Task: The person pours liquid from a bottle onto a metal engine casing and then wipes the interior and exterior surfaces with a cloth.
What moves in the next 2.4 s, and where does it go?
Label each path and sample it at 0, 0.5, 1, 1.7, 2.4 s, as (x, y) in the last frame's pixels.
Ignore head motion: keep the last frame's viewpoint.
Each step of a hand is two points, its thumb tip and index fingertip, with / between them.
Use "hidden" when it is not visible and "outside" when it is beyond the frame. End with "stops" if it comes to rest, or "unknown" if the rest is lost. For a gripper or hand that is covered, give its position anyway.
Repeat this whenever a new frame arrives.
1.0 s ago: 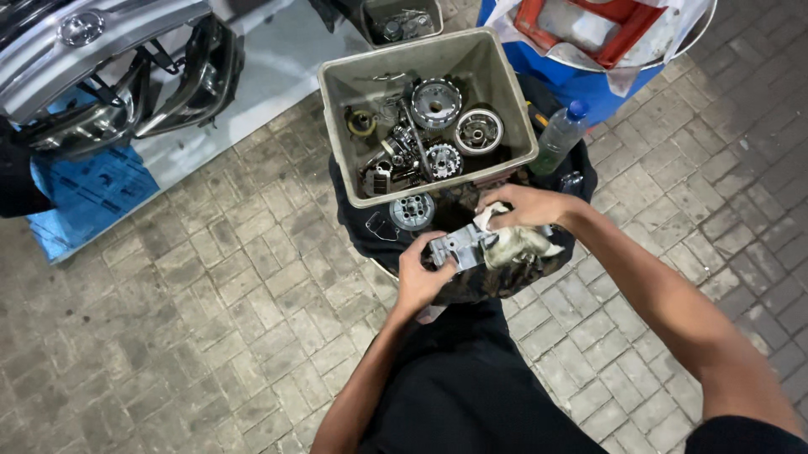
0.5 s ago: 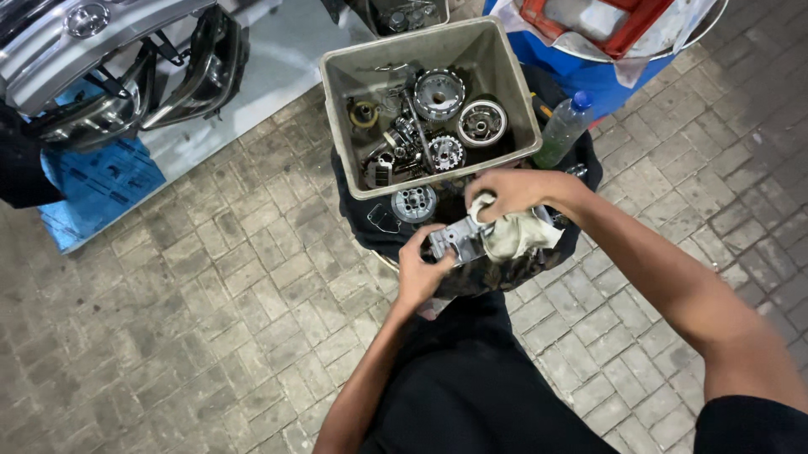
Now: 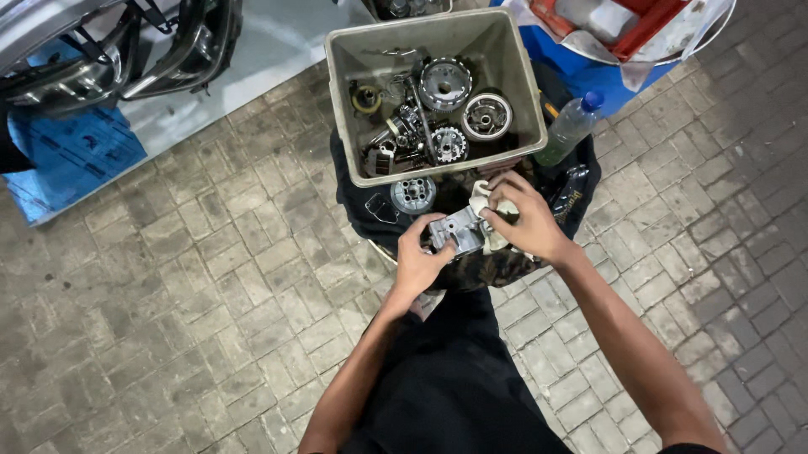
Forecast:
right hand: (483, 212)/(495, 207) (482, 229)/(477, 209) (480, 222)/(482, 211) (458, 229)/(461, 228) (478, 202)/(476, 204)

